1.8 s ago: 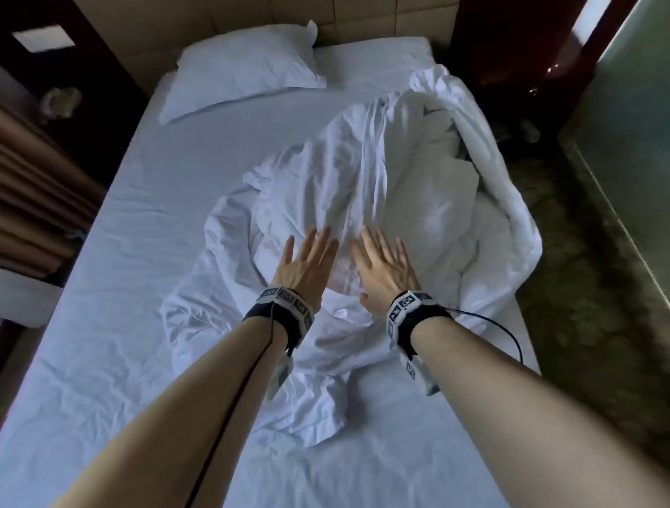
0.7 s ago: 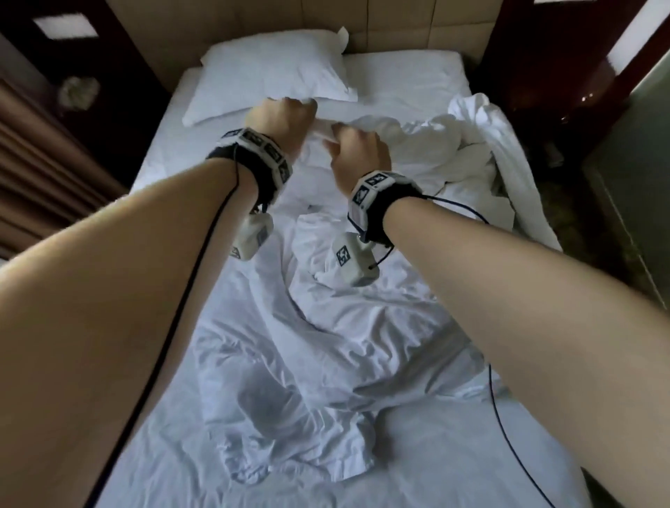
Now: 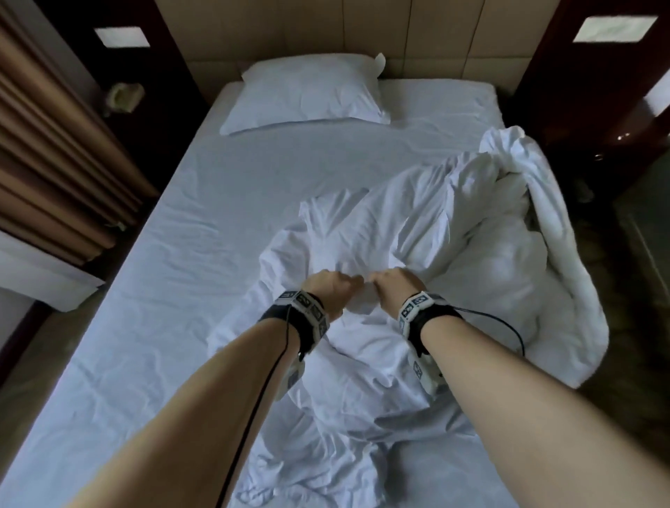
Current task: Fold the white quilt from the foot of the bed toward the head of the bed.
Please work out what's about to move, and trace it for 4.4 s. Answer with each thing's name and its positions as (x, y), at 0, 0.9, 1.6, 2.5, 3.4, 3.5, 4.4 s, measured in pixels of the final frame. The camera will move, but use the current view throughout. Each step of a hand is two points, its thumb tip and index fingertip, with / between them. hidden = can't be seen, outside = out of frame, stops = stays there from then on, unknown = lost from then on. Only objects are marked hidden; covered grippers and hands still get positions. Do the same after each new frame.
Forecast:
white quilt: (419, 278) (404, 266) (404, 266) (377, 356) (383, 438) (367, 442) (344, 436)
left hand: (335, 295)/(352, 285) (360, 201)/(359, 163) (360, 478)/(364, 420) (341, 466)/(350, 453) outside outside outside
right hand: (386, 288)/(375, 288) (403, 219)/(394, 177) (410, 469)/(393, 418) (371, 478)/(363, 448) outside outside outside

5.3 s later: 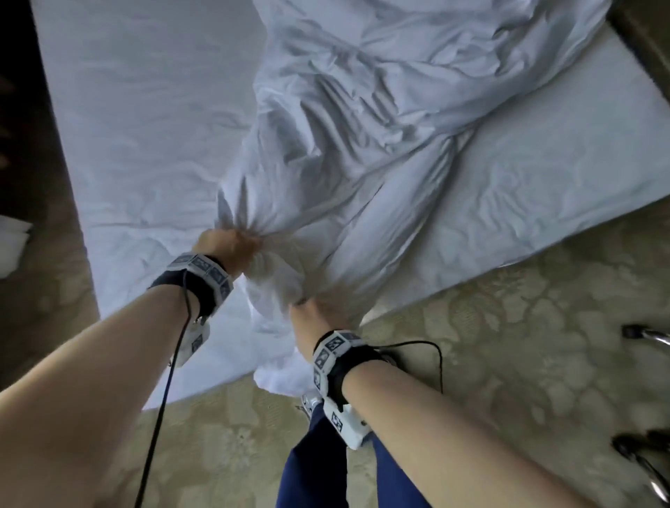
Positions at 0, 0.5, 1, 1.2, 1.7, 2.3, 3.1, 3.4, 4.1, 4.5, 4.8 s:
white quilt: (372, 120) (346, 158) (333, 173) (334, 162) (325, 177) (294, 171) (341, 177) (341, 177) (341, 177) (362, 180) (359, 196)
left hand: (257, 250)/(262, 248) (311, 346)/(315, 297) (277, 305)/(294, 278) (273, 296)/(284, 284) (196, 355)/(228, 333) (41, 488)/(69, 463) (24, 392)/(60, 350) (58, 283)/(91, 260) (196, 168)/(236, 152) (243, 193)/(283, 166) (260, 164)/(280, 166)
right hand: (310, 320)/(304, 316) (342, 322)/(319, 296) (318, 281)/(314, 275) (317, 279)/(312, 271) (255, 366)/(257, 347) outside/(114, 501) (87, 415)/(103, 380) (95, 305)/(108, 267) (209, 227)/(253, 185) (253, 233)/(289, 191) (254, 225)/(286, 194)

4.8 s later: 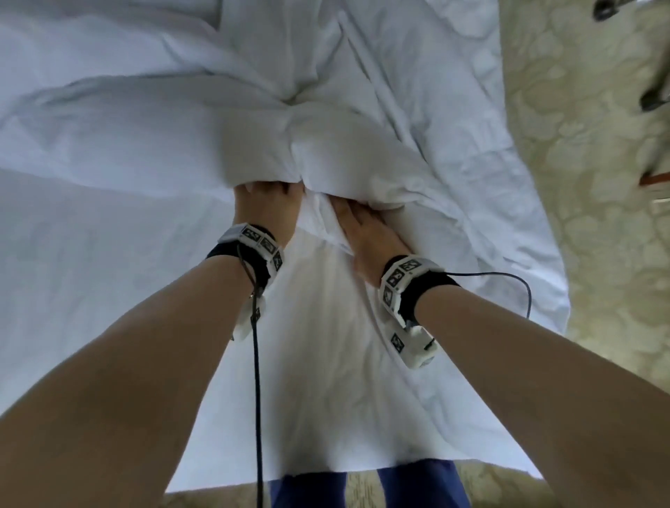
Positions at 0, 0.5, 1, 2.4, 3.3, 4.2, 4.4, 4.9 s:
white quilt: (361, 105) (330, 138) (275, 232) (272, 177) (238, 203) (166, 225) (170, 241) (170, 241)
left hand: (277, 216)/(285, 192) (195, 331)/(220, 305) outside (33, 313)/(70, 274) outside outside outside outside
right hand: (361, 249)/(339, 190) (292, 380)/(261, 335) outside (93, 339)/(158, 258) (1, 428)/outside outside outside outside

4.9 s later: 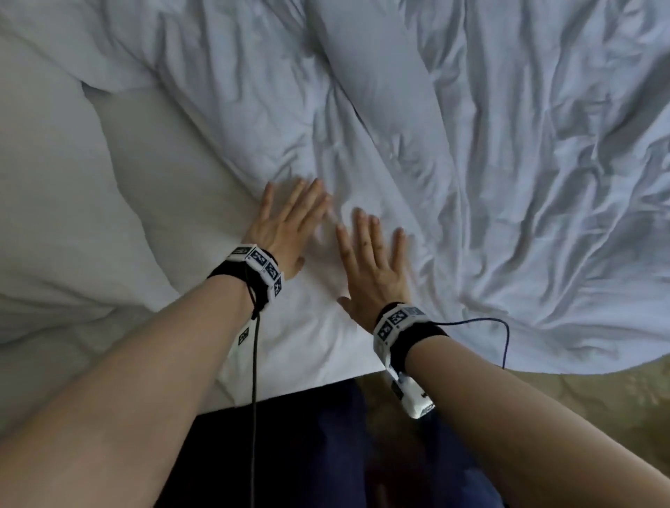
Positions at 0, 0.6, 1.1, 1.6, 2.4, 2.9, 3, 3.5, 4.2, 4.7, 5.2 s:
white quilt: (461, 152) (458, 166) (401, 188) (421, 223) (354, 193) (299, 162) (302, 172) (308, 182) (214, 217) (123, 145) (157, 153)
left hand: (304, 262)/(322, 193) (303, 191)/(317, 177) (239, 326)/(260, 297) (276, 380)/(300, 344) (167, 306)/(181, 247) (148, 194)/(183, 184) (156, 190)/(189, 176) (93, 199)/(107, 186) outside/(9, 332) outside outside
right hand: (341, 302)/(346, 228) (378, 251)/(364, 211) (349, 363)/(318, 321) (389, 399)/(354, 361) (228, 366)/(213, 299) (217, 267)/(212, 216) (217, 261)/(214, 216) (205, 289)/(171, 231) (148, 409)/(107, 327) outside/(43, 167) (35, 244)/(44, 206)

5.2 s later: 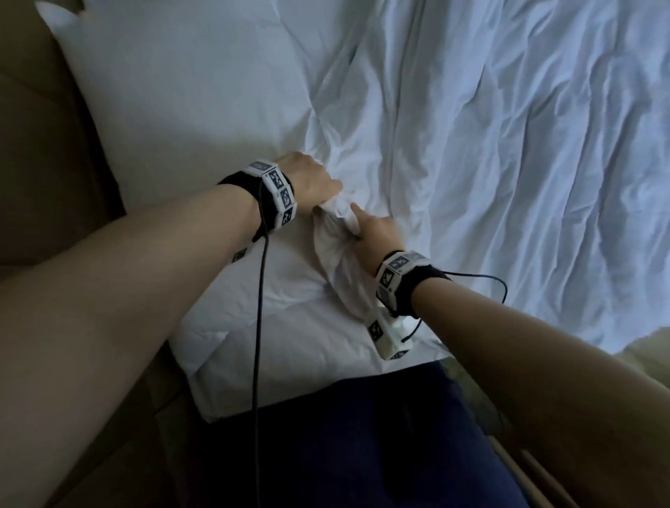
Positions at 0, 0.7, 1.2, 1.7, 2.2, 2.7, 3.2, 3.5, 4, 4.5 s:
white quilt: (502, 168) (323, 167) (217, 300) (257, 392) (402, 335) (440, 267) (332, 287) (330, 278) (369, 220) (242, 165)
left hand: (314, 196)/(324, 186) (47, 225)/(53, 209) (32, 396)/(43, 387) outside (212, 411)/(213, 385) (271, 318)/(240, 303) (91, 337)/(63, 326) (154, 353)/(117, 337) (194, 237)/(169, 234) (24, 202)/outside
right hand: (359, 236)/(347, 207) (150, 259)/(134, 244) (93, 438)/(106, 426) outside (248, 315)/(212, 298) (283, 286)/(245, 257) (86, 242)/(52, 230) (156, 287)/(142, 257) (217, 176)/(216, 155) outside

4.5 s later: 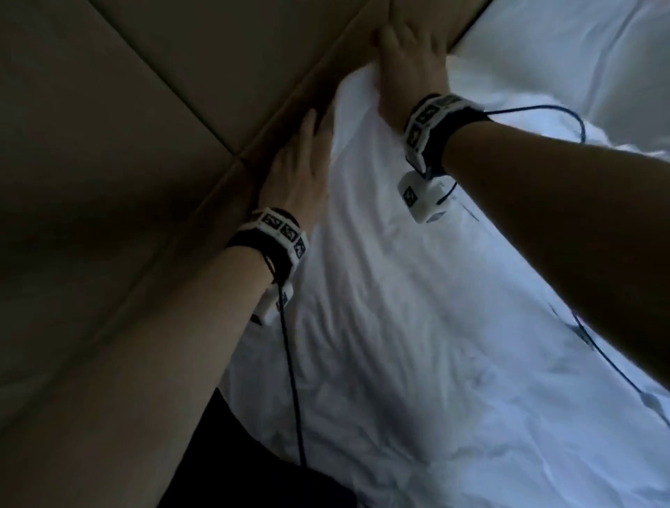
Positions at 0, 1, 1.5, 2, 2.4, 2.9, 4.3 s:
white quilt: (461, 314) (647, 477) (647, 477) (455, 457) (462, 501) outside (358, 382)
left hand: (323, 186)/(317, 126) (457, 482)/(455, 448) outside/(391, 497) (355, 493)/(386, 476) outside outside (257, 409)/(207, 389)
right hand: (395, 87)/(387, 39) outside/(596, 484) outside outside outside outside (286, 449)/(288, 410)

